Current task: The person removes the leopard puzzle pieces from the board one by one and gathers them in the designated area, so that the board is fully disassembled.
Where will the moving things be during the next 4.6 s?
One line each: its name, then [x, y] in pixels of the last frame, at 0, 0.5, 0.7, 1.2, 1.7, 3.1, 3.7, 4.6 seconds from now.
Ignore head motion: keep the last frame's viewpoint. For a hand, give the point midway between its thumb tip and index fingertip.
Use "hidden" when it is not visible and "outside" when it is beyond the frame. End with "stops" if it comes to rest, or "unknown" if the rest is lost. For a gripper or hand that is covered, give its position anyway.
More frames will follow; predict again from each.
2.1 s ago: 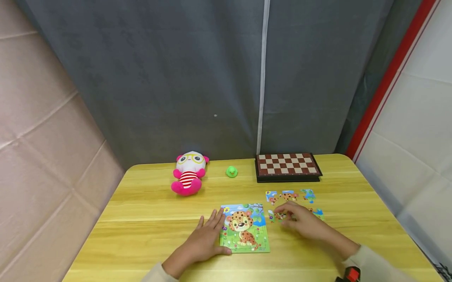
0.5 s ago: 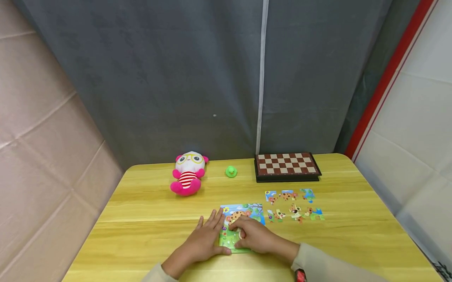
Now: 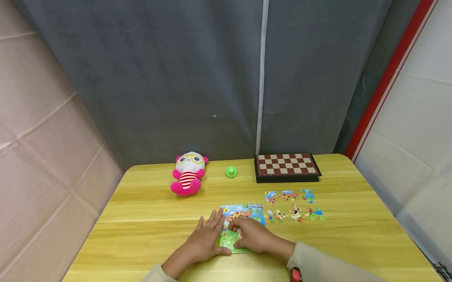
green grass corner puzzle piece: [228, 242] [228, 241] [228, 241] [229, 238] [232, 235] [263, 237] [278, 238] [279, 240]
right hand: [231, 242] [231, 242] [231, 239] [229, 233] [231, 230] [261, 230] [276, 231] [277, 234]

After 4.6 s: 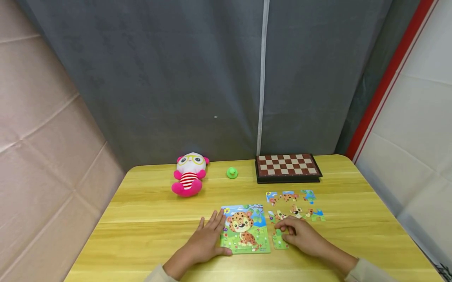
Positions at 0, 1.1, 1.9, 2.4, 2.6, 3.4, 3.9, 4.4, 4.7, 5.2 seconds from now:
right hand: [278, 235] [276, 234] [253, 231] [243, 238] [242, 240] [243, 246] [241, 240] [243, 235] [245, 234] [247, 232]

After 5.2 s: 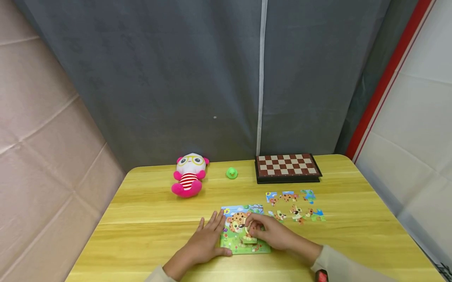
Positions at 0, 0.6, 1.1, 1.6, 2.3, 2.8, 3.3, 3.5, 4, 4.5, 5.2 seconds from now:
leopard body puzzle piece: [249, 237] [268, 236] [287, 237] [300, 238] [301, 240] stops
right hand: [247, 233] [265, 232] [285, 232] [297, 234] [298, 236] [299, 237] [297, 236] [295, 235] [281, 233] [267, 234] [252, 241]

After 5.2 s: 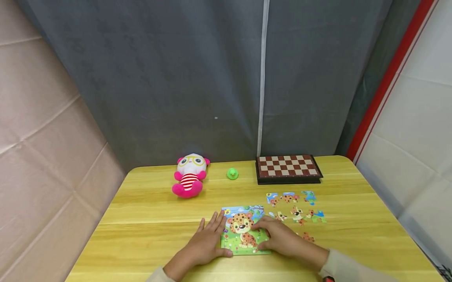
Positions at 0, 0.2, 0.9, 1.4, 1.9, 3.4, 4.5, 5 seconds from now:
green corner puzzle piece with label: [261, 244] [261, 244] [261, 243] [261, 242] [264, 239] [307, 234] [327, 238] [326, 240]
right hand: [253, 241] [253, 243] [253, 245] [253, 242] [257, 237] [303, 231] [323, 235] [322, 236]

